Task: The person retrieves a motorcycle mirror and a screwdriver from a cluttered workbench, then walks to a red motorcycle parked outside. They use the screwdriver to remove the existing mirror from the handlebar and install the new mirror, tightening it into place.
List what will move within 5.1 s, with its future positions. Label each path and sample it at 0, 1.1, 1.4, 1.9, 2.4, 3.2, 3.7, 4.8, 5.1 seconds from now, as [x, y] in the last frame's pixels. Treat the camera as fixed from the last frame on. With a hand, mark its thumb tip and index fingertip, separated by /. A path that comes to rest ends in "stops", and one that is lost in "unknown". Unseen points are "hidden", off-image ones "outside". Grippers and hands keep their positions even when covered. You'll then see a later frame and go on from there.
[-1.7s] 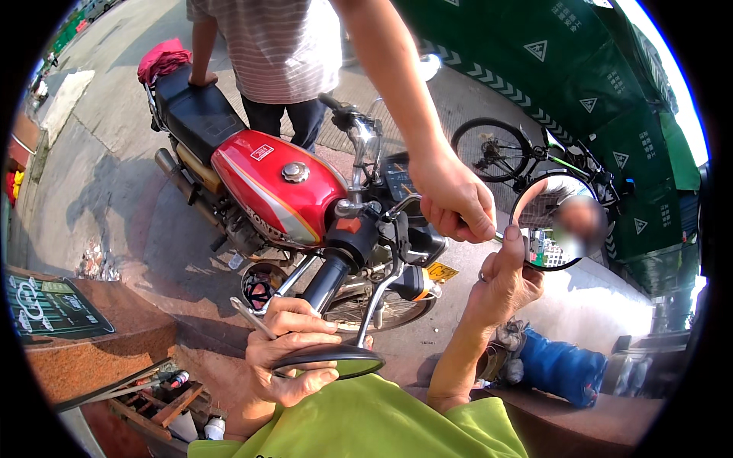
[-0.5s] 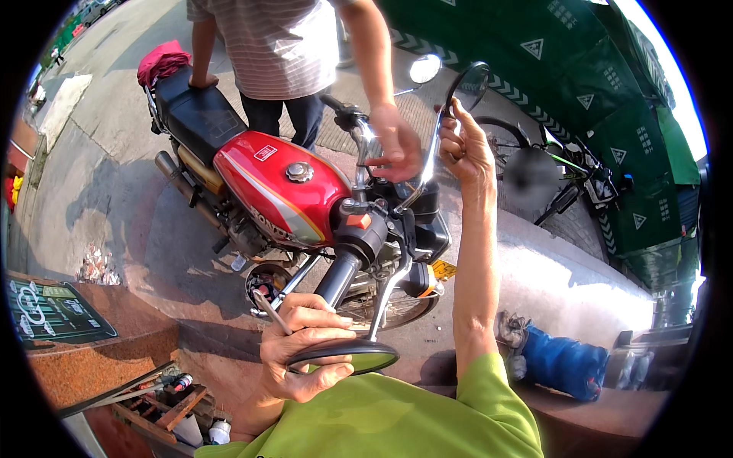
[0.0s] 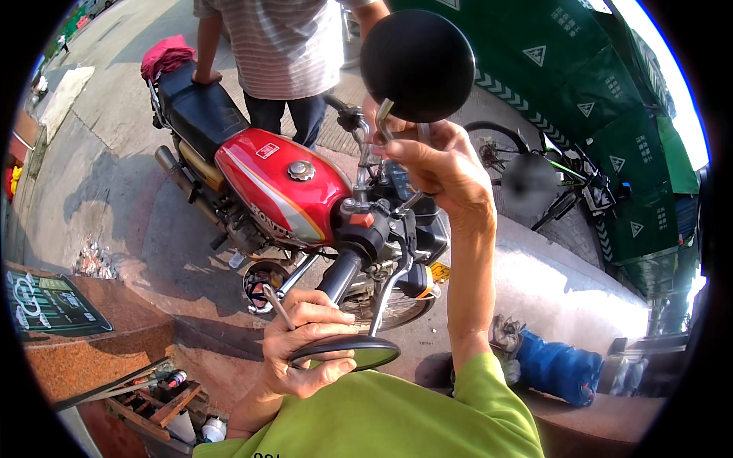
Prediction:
long red-handled screwdriver: [284, 317] [274, 305] [275, 305] [275, 305] [271, 307] [269, 309] [274, 310] [268, 310] [268, 309]
silver combination wrench: [386, 121] hidden hidden hidden [415, 169] [418, 168] [417, 171] [419, 177] [408, 176]
round black mirror on chrome stem: [417, 66] [554, 223] stops
left hand: [350, 364]/[351, 334] [344, 355]/[341, 340] [345, 356]/[341, 342] [344, 358]/[343, 343] [342, 356]/[341, 343] [343, 358]/[339, 343] [346, 357]/[345, 346] [339, 357]/[338, 343] [345, 357]/[336, 340]
right hand: [390, 150]/[392, 125] [456, 222]/[453, 215] [394, 212]/[403, 201] [395, 207]/[401, 202] [404, 213]/[398, 205] [397, 207]/[397, 205] [395, 209]/[400, 204] [395, 210]/[391, 199] [414, 207]/[406, 202]

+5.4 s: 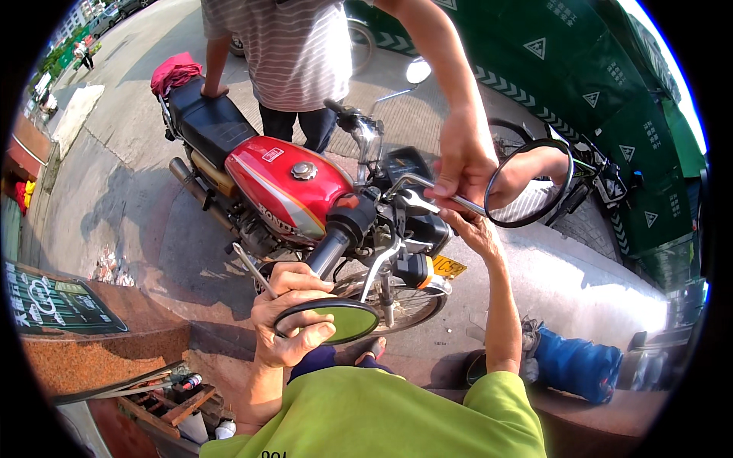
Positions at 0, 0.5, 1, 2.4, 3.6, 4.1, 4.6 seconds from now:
loose round black mirror head: [326, 322] [326, 322] [326, 329] [335, 319] [338, 312] stops
silver combination wrench: [433, 208] [412, 197] hidden [409, 207] stops
left hand: [329, 332]/[329, 317] [330, 331]/[328, 319] [330, 338]/[330, 318] [337, 327]/[335, 314] [343, 317]/[340, 304] stops
right hand: [454, 200]/[445, 199] [450, 180]/[445, 175] [447, 182]/[443, 175] [418, 216]/[419, 207] stops

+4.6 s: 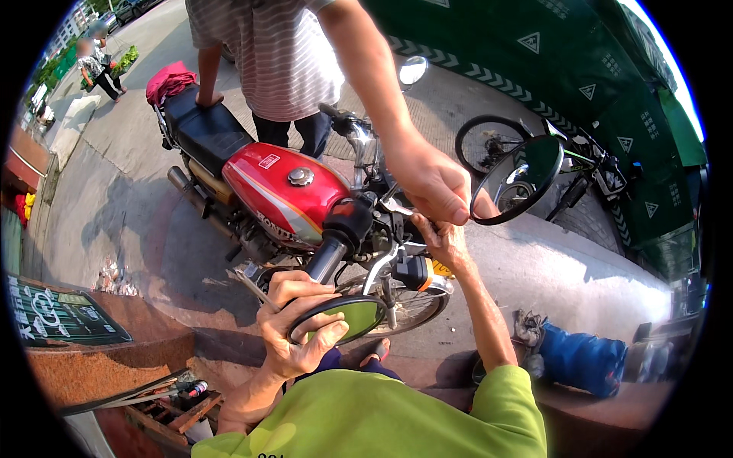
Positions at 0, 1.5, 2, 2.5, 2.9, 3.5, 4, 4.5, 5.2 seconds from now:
loose round black mirror head: [337, 321] [342, 320] [330, 327] [329, 325] [209, 369] [541, 376] [525, 421] outside outside
long red-handled screwdriver: [265, 298] [289, 283] [264, 290] [263, 286] [224, 356] [534, 385] [509, 430] outside outside
silver combination wrench: [405, 211] [414, 208] [473, 301] [450, 310] [458, 357] [477, 435] outside outside outside
left hand: [342, 325]/[340, 311] [347, 325]/[342, 309] [337, 335]/[334, 321] [333, 336]/[330, 318] [196, 359]/[205, 319] [551, 366]/[541, 375] [533, 414]/[523, 426] outside outside
right hand: [414, 219]/[416, 214] [422, 213]/[425, 216] [472, 302]/[461, 310] [449, 314]/[442, 320] [455, 364]/[453, 367] [470, 438]/[479, 436] outside outside outside

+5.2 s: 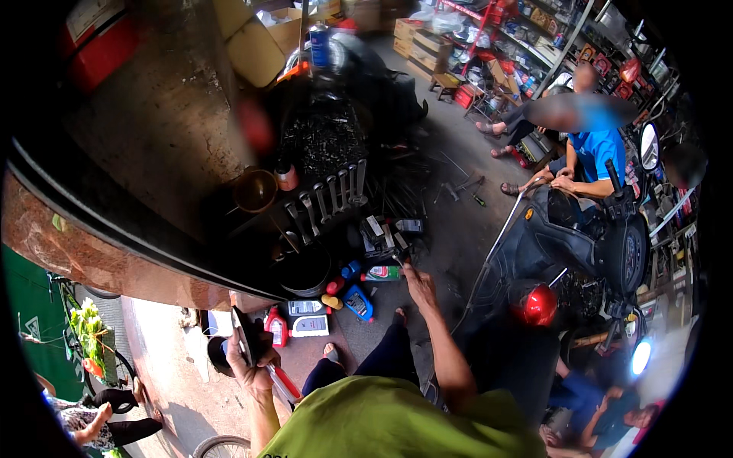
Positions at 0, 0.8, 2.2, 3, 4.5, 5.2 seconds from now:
loose round black mirror head: [244, 335] [336, 321] outside outside hidden hidden
long red-handled screwdriver: [275, 373] [381, 331] [200, 411] [121, 448] hidden hidden
left hand: [230, 328]/[246, 325] [318, 321]/[331, 309] outside outside unknown
right hand: [407, 264]/[402, 270] [356, 150]/[356, 160] [211, 412]/[215, 411] [123, 449]/[127, 447] unknown

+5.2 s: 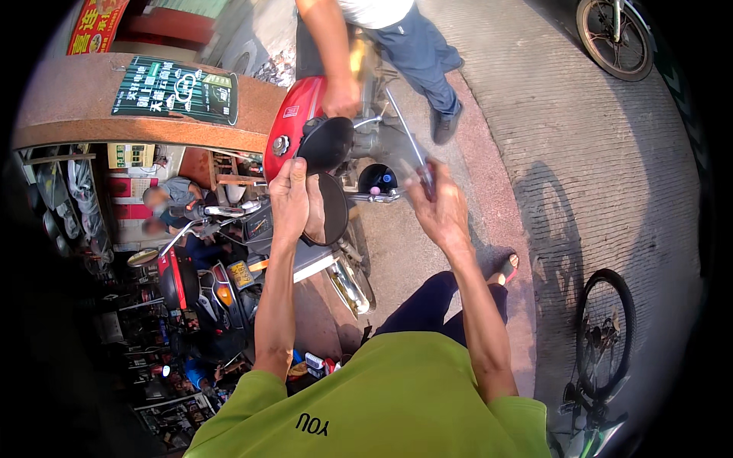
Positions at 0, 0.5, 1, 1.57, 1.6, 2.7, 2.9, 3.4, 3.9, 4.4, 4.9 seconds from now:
loose round black mirror head: [323, 208] [298, 214] [280, 216] [292, 213] [293, 213] [328, 217] [338, 210] [346, 205] stops
long red-handled screwdriver: [415, 147] [418, 233] [378, 230] [381, 228] [381, 228] [409, 206] [412, 211] [424, 201] [425, 198] [433, 189] [434, 193]
round black mirror on chrome stem: [325, 144] [301, 140] [286, 135] [296, 134] [296, 135] [321, 149] [332, 145] [338, 145] stops
left hand: [299, 161]/[313, 171] [262, 160]/[296, 191] [257, 161]/[285, 187] [256, 161]/[298, 192] [258, 161]/[299, 191] [296, 169]/[315, 185] [308, 164]/[327, 170] [316, 161]/[335, 166] [325, 163]/[337, 160] [325, 161]/[338, 155] [318, 162]/[339, 165]
right hand: [410, 180]/[426, 166] [429, 267]/[437, 239] [396, 264]/[402, 232] [394, 268]/[405, 225] [397, 267]/[405, 225] [436, 225]/[435, 204] [435, 212]/[429, 229] [445, 209]/[445, 222] [455, 214]/[451, 220] [471, 206]/[468, 209] [473, 203]/[466, 218]

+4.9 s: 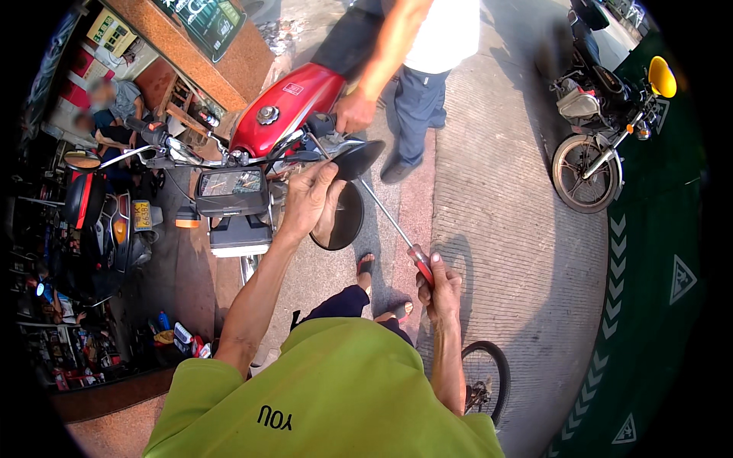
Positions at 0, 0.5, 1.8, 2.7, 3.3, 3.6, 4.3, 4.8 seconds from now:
loose round black mirror head: [337, 214] [339, 213] [349, 222] [380, 217] [414, 200] [410, 177] hidden hidden
long red-handled screwdriver: [402, 235] [401, 234] [401, 235] [390, 271] [412, 250] [424, 237] [401, 274] hidden
round black mirror on chrome stem: [357, 160] [359, 160] [364, 173] [372, 173] [398, 169] [392, 163] [382, 177] [368, 180]
left hand: [331, 163]/[340, 173] [329, 164]/[336, 169] [345, 167]/[375, 197] [382, 172]/[396, 189] [414, 172]/[417, 188] [417, 170]/[420, 171] [398, 177]/[409, 174] [392, 185]/[404, 187]
right hand: [432, 256]/[418, 265] [435, 260]/[422, 267] [389, 159]/[379, 177] [406, 165]/[394, 179] [412, 165]/[391, 172] [426, 164]/[402, 168] [399, 187]/[389, 192] [394, 205]/[392, 209]

